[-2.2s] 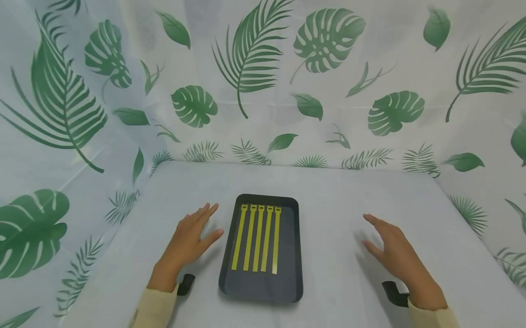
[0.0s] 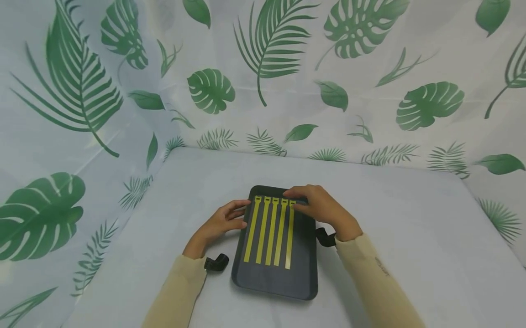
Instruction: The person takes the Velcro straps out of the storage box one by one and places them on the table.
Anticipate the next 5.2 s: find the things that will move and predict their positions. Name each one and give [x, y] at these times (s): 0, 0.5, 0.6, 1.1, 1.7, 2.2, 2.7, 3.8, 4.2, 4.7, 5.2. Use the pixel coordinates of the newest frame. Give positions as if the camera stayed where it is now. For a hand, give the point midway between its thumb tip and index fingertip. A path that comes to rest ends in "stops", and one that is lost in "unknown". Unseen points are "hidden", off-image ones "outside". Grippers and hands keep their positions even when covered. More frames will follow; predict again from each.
yellow Velcro strap: [252, 229] [252, 229] [252, 229] [252, 229] [252, 229] [252, 229] [249, 231] [255, 192] [272, 189] [297, 191] [327, 202]
right hand: [297, 202] [278, 204] [275, 204] [266, 208] [263, 214] [263, 215] [262, 215] [272, 194] [283, 195] [305, 196] [333, 199]

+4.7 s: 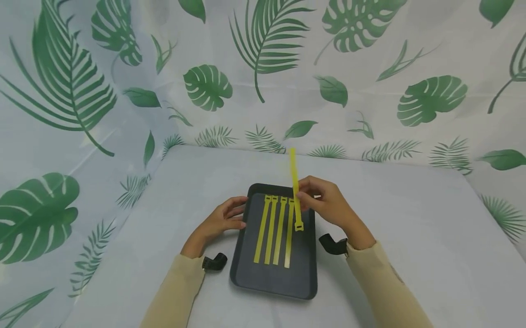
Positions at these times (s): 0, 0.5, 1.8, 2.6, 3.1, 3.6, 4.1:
yellow Velcro strap: [296, 190] [328, 200] [333, 235] [323, 232] stops
right hand: [304, 195] [332, 198] [336, 232] [339, 223] [327, 215] [312, 211] [295, 210]

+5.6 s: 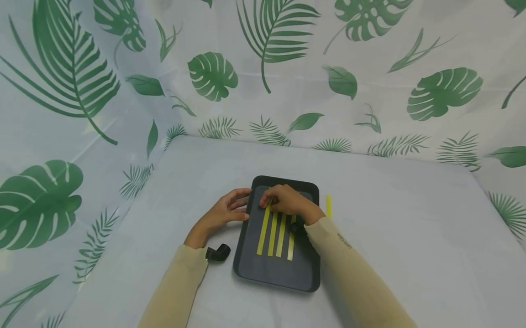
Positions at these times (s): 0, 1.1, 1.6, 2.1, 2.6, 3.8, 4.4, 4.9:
yellow Velcro strap: [265, 221] [260, 220] [257, 198] [272, 186] [287, 178] [341, 208] [347, 222] [345, 231]
right hand: [274, 208] [275, 206] [274, 193] [281, 187] [295, 187] [348, 209] [354, 219] [354, 228]

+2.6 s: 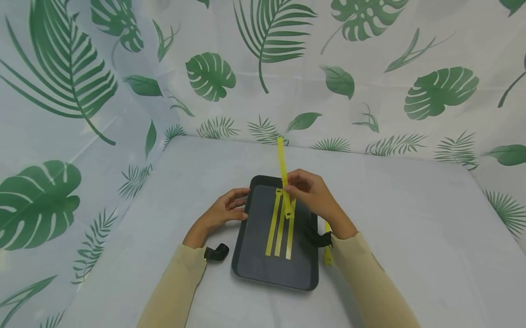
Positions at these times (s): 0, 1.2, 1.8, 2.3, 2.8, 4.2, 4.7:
yellow Velcro strap: [284, 178] [348, 207] [354, 220] [351, 229] [350, 230] [342, 215] [342, 215]
right hand: [293, 186] [346, 208] [352, 218] [351, 227] [352, 229] [334, 207] [321, 200]

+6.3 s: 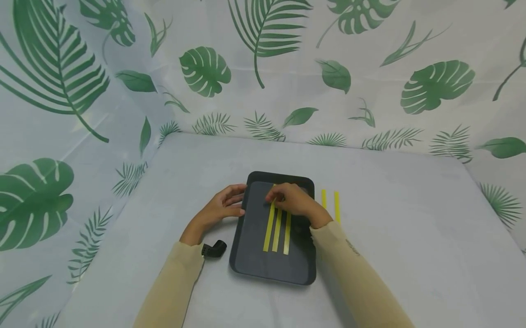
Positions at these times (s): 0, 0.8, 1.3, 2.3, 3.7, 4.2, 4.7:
yellow Velcro strap: [270, 219] [270, 219] [262, 219] [271, 187] [308, 189] [330, 196] [346, 208]
right hand: [280, 203] [280, 203] [281, 203] [281, 190] [317, 189] [338, 195] [353, 204]

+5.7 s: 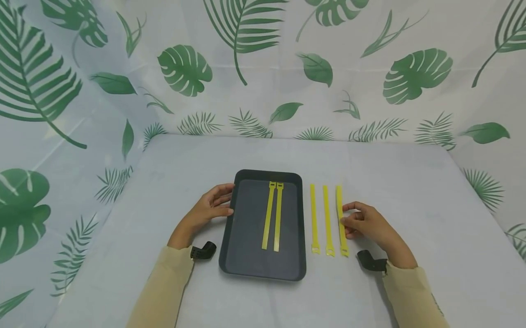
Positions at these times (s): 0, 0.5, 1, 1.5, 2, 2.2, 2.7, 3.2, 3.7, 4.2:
right hand: [348, 216] [349, 219] [352, 212] [342, 203] [332, 199] [326, 197] [313, 192] [301, 190] [287, 191] [278, 195]

